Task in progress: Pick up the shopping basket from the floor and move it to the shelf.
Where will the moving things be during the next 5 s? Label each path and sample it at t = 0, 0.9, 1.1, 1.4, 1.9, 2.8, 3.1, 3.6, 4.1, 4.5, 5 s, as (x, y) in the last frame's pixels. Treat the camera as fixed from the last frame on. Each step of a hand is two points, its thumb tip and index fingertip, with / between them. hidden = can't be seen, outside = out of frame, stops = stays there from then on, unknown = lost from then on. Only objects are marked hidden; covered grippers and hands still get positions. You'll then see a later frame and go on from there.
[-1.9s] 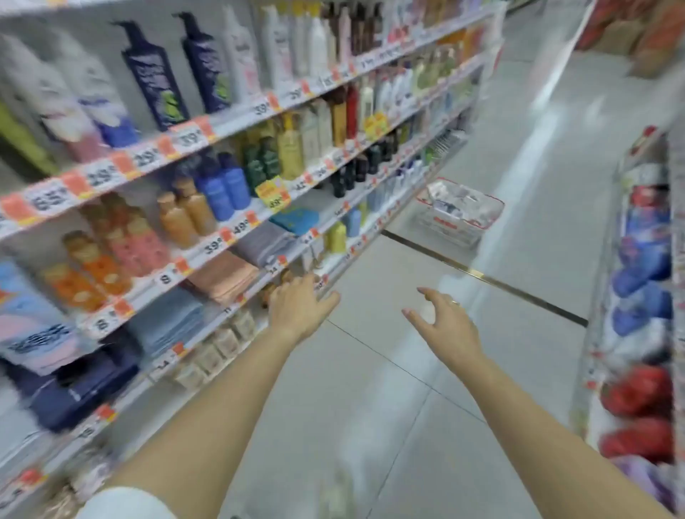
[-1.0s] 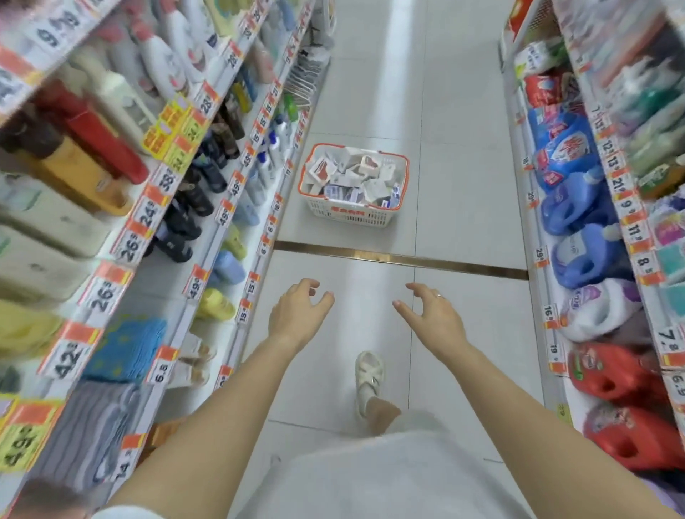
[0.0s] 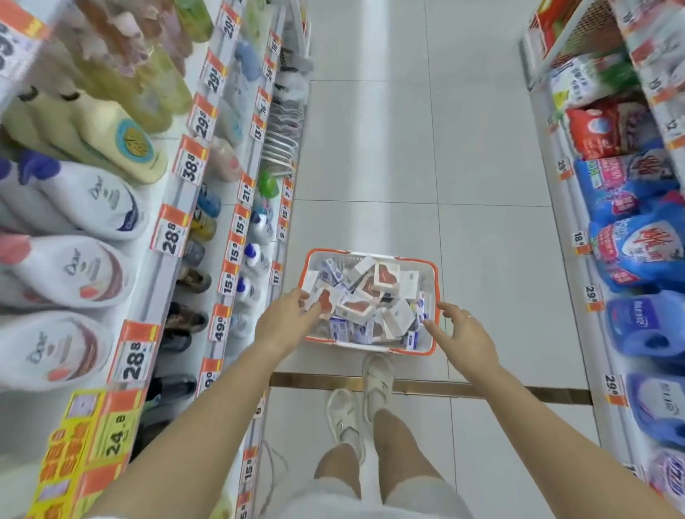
white shopping basket with orange handles: (369, 303) (369, 309) (368, 307) (371, 303) (369, 301) (447, 335) (507, 406) outside outside outside hidden
white box with pink heart window: (356, 308) (356, 308) (356, 308) (356, 308) (358, 306) (434, 336) (494, 395) outside outside outside hidden
white box with pink heart window: (397, 318) (397, 318) (397, 318) (397, 318) (395, 314) (475, 375) (514, 465) outside outside outside hidden
white box with pink heart window: (322, 301) (322, 301) (322, 301) (322, 301) (320, 293) (389, 290) (477, 321) hidden hidden hidden hidden
blue and white soap pack: (339, 330) (339, 330) (339, 330) (339, 330) (341, 326) (394, 350) (443, 381) outside outside outside hidden
blue and white soap pack: (412, 339) (412, 339) (412, 339) (412, 339) hidden hidden hidden outside outside outside hidden
left hand: (318, 300)/(308, 293) (308, 292)/(290, 291) (311, 293)/(289, 293) (317, 288)/(302, 267) (354, 289)/(354, 285) (452, 314)/(452, 303) (534, 389)/(542, 379) outside outside unknown
right hand: (428, 319)/(437, 304) (413, 315)/(434, 305) (412, 315)/(437, 305) (423, 316)/(441, 297) (399, 303)/(395, 297) (504, 355)/(519, 337) (577, 486)/(607, 471) outside unknown

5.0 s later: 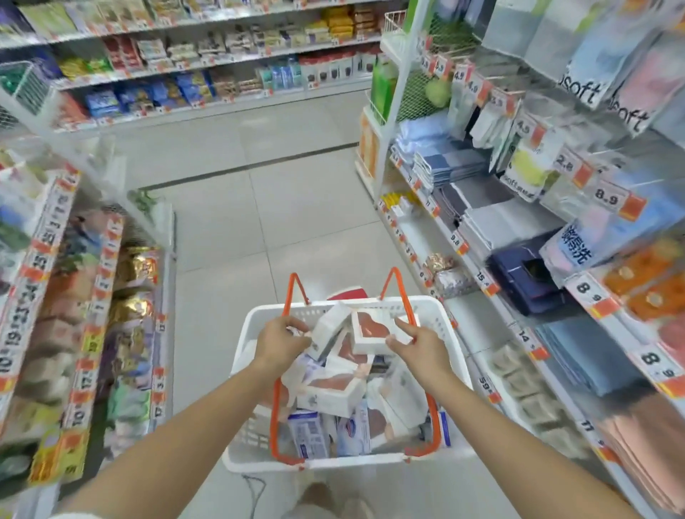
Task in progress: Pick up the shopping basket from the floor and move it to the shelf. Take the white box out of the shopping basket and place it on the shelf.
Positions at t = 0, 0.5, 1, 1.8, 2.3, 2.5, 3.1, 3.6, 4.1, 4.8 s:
white shopping basket with orange handles: (349, 385) (354, 199) (374, 136) (356, 159) (346, 192) (346, 199) (345, 211) stops
white box with pink heart window: (331, 391) (340, 227) (358, 167) (346, 178) (339, 207) (340, 213) (339, 218) (339, 221) (339, 221) (345, 220)
white box with pink heart window: (405, 394) (391, 231) (394, 164) (374, 179) (362, 205) (364, 211) (365, 216) stops
white box with pink heart window: hidden hidden hidden (326, 175) (322, 207) (324, 213) (318, 219) stops
blue and white soap pack: (308, 434) (324, 239) (354, 169) (338, 175) (335, 208) (336, 215) (334, 224) stops
blue and white soap pack: (443, 428) (412, 253) (417, 180) hidden hidden hidden (376, 226) stops
left hand: (308, 341)/(306, 332) (330, 187)/(329, 180) (346, 138)/(344, 134) (331, 160)/(331, 159) (326, 190)/(321, 186) (324, 194)/(323, 189) (318, 203)/(314, 194) (307, 221)/(301, 214) (326, 211)/(323, 204) (346, 226)/(344, 217)
right hand: (388, 335)/(393, 315) (384, 188)/(391, 183) (381, 136)/(382, 136) (370, 166)/(374, 159) (359, 192)/(361, 183) (360, 195)/(360, 187) (371, 206)/(373, 198) (384, 225)/(388, 219) (373, 212)/(374, 206) (358, 223)/(369, 214)

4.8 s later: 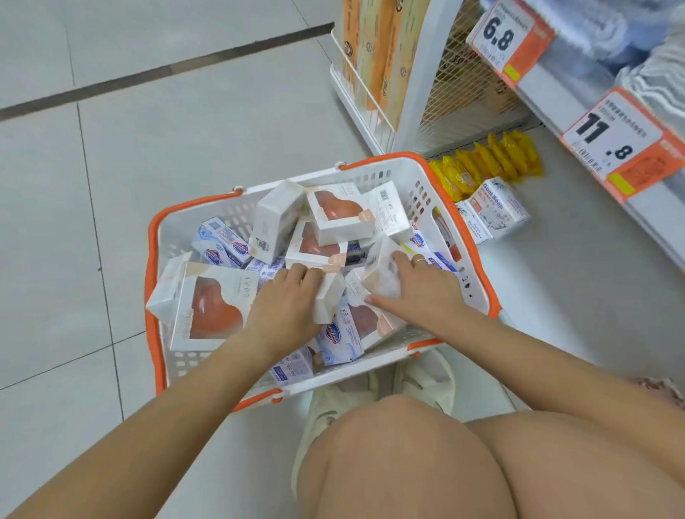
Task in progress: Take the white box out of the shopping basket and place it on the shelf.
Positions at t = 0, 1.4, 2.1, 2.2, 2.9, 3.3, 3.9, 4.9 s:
white box with pink heart window: (321, 294) hidden outside outside hidden hidden hidden outside
white box with pink heart window: (383, 270) outside outside outside hidden hidden hidden outside
left hand: (325, 312)/(317, 273) outside (625, 156)/(646, 181) (631, 164)/(653, 182) outside unknown
right hand: (365, 292)/(398, 249) outside outside outside outside outside unknown

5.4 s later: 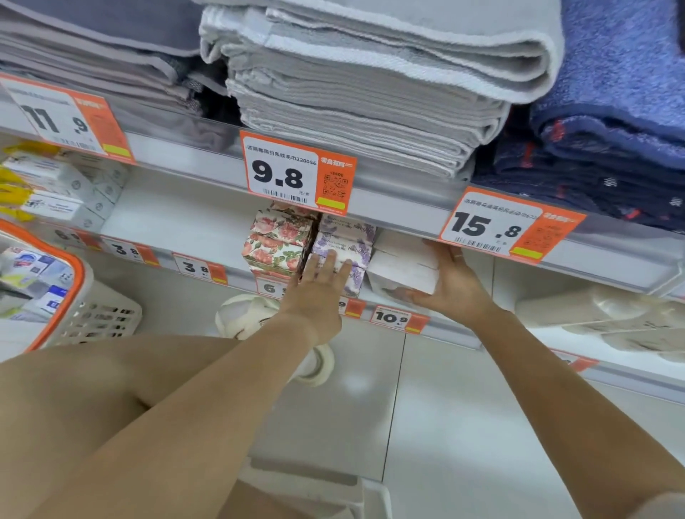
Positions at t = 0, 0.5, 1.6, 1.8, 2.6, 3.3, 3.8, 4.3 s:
white box with pink heart window: (400, 276) (408, 286) (399, 263) (399, 266) (405, 257) stops
white box with pink heart window: (407, 250) (412, 263) (404, 240) (404, 242) (411, 237) stops
left hand: (325, 306)/(346, 253) (330, 306)/(348, 254) (330, 306)/(346, 252) (330, 305)/(345, 253) outside outside outside outside
right hand: (398, 293)/(426, 237) (422, 308)/(426, 253) (414, 283)/(429, 235) (419, 293)/(435, 236) (104, 295)/(78, 294) outside outside outside

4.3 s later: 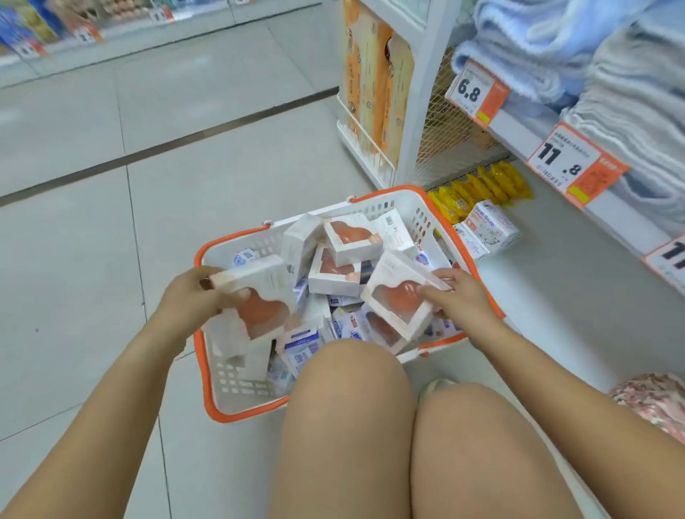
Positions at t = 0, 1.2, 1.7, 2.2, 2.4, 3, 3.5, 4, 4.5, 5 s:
white box with pink heart window: (255, 303) outside outside outside outside outside outside outside outside outside
white box with pink heart window: (404, 294) outside outside outside outside outside outside outside outside outside
left hand: (247, 294)/(236, 276) outside outside outside outside outside outside outside outside outside
right hand: (415, 285)/(429, 274) outside outside outside outside outside outside outside outside outside

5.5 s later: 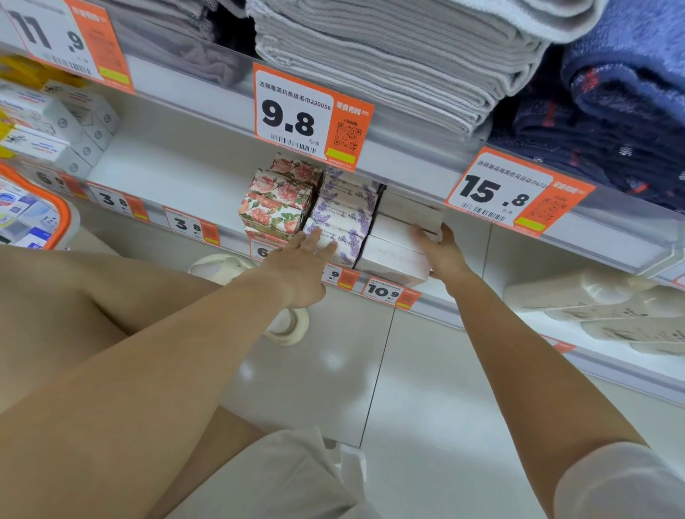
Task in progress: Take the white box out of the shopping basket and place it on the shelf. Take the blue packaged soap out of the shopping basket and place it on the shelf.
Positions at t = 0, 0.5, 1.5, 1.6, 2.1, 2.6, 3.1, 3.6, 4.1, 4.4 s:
white box with pink heart window: (408, 214) (395, 209) (408, 218) (408, 218) (408, 218) hidden hidden hidden hidden hidden
white box with pink heart window: (413, 200) (400, 195) (414, 195) (414, 195) (414, 195) hidden hidden hidden hidden hidden
blue and white soap pack: (32, 238) (32, 238) (32, 238) (32, 238) (32, 238) (32, 238) (12, 244) outside outside outside
left hand: (318, 281)/(333, 236) (315, 279)/(333, 233) (323, 266)/(329, 227) (330, 257)/(332, 227) outside outside outside outside unknown
right hand: (412, 223)/(436, 221) (393, 193)/(406, 196) (443, 244)/(449, 240) (426, 244)/(428, 232) (86, 253)/(80, 242) (14, 246)/(27, 234) (12, 256)/outside outside outside outside

